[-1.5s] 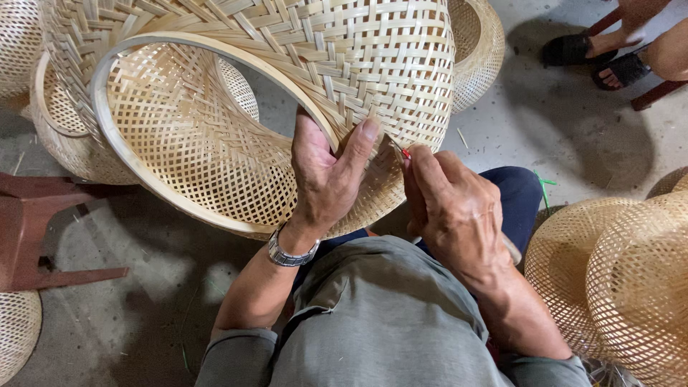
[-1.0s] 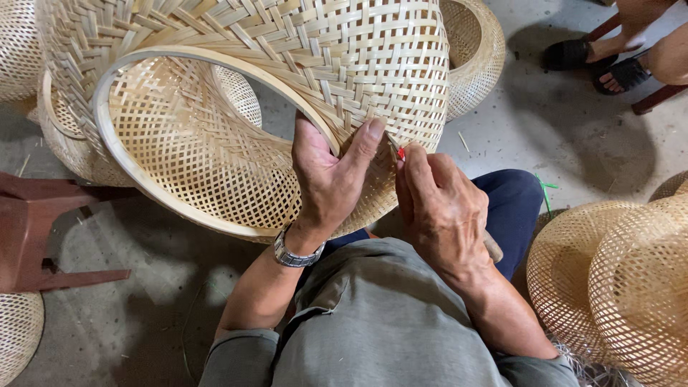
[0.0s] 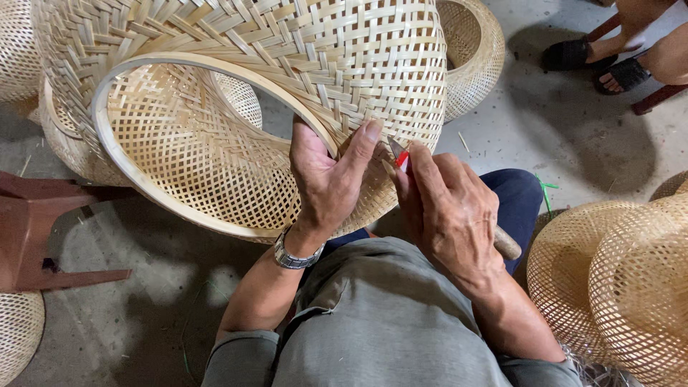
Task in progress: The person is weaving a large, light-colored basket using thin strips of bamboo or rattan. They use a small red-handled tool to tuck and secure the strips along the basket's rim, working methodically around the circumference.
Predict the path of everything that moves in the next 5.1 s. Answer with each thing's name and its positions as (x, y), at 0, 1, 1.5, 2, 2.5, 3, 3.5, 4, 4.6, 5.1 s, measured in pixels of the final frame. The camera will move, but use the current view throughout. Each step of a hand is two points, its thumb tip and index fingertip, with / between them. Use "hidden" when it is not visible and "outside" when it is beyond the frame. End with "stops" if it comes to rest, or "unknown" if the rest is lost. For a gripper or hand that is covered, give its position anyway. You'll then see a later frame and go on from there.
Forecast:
large woven bamboo basket: (254, 108) (257, 104) (257, 107) (256, 107) (256, 107) (252, 108) (254, 108) (254, 109) (246, 92) (244, 100)
small knife with red band: (403, 160) (403, 160) (404, 164) (407, 162) (406, 163) (401, 163) (438, 181) (435, 180) (426, 160) (400, 153)
left hand: (371, 130)/(348, 111) (376, 141)/(340, 94) (378, 145)/(346, 101) (375, 149)/(346, 112) (377, 149)/(347, 119) (375, 138)/(348, 117) (378, 147)/(347, 110) (374, 146)/(365, 127) (359, 119)/(342, 97) (367, 124)/(347, 99)
right hand: (399, 176)/(413, 144) (397, 182)/(414, 139) (405, 179)/(414, 154) (406, 176)/(416, 156) (404, 175)/(415, 155) (397, 176)/(414, 147) (396, 176)/(403, 144) (397, 175)/(398, 156) (427, 171)/(427, 125) (398, 166)/(399, 145)

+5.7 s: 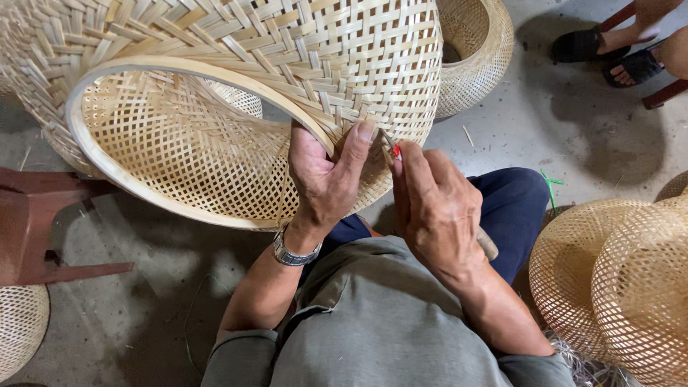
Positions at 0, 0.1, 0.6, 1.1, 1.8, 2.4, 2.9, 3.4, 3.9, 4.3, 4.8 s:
small knife with red band: (397, 152) (395, 155) (397, 159) (397, 157) (394, 160) (397, 160) (394, 149) (392, 154) (391, 151) (396, 148) (404, 166)
left hand: (366, 129)/(345, 103) (363, 127)/(344, 111) (362, 126)/(338, 106) (362, 125)/(340, 100) (365, 133)/(331, 100) (340, 117)/(323, 94) (350, 121)/(333, 92) (354, 126)/(335, 99) (353, 130)/(334, 96) (357, 127)/(339, 103) (351, 130)/(326, 98)
right hand: (395, 165)/(402, 143) (394, 171)/(400, 147) (396, 174)/(398, 153) (393, 171)/(403, 144) (392, 174)/(400, 151) (394, 173)/(399, 152) (394, 165)/(402, 152) (390, 168)/(400, 147) (389, 169)/(398, 147) (394, 161)/(402, 148) (396, 179)/(408, 150)

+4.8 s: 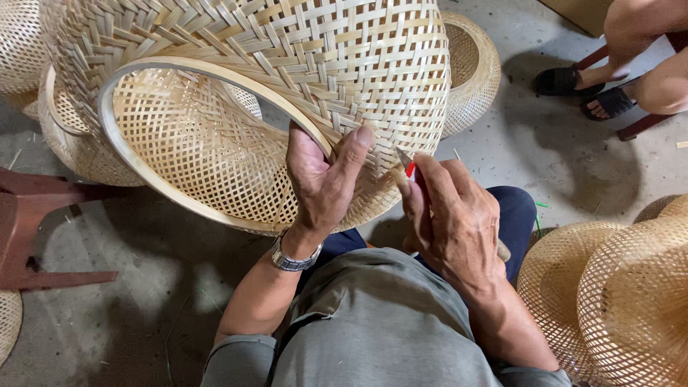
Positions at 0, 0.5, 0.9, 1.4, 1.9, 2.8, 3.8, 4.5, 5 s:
small knife with red band: (411, 170) (422, 181) (422, 178) (426, 162) (408, 172) (408, 167) (398, 180) (430, 193) (431, 186)
left hand: (364, 134)/(341, 103) (365, 138)/(341, 111) (366, 144)/(340, 107) (350, 121)/(326, 78) (374, 134)/(337, 96) (377, 139)/(338, 99) (378, 155)/(326, 103) (379, 158)/(320, 102) (371, 151)/(343, 117)
right hand: (403, 183)/(416, 155) (386, 175)/(392, 146) (384, 175)/(392, 146) (421, 167)/(417, 141) (402, 190)/(417, 163) (406, 183)/(419, 163) (389, 196)/(395, 150) (387, 187)/(399, 152) (389, 183)/(401, 154)

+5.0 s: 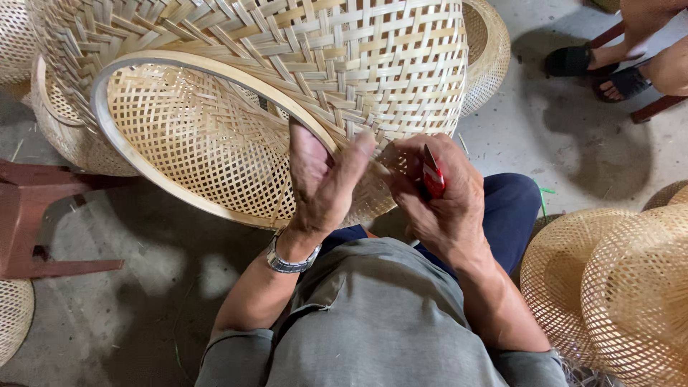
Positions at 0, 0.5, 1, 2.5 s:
small knife with red band: (433, 177) (445, 159) (417, 159) (417, 161)
left hand: (371, 141)/(342, 106) (369, 115)/(339, 87) (371, 123)/(339, 91) (377, 134)/(339, 104)
right hand: (389, 175)/(402, 144) (439, 169)/(446, 125) (419, 174)/(425, 151) (416, 170)/(410, 167)

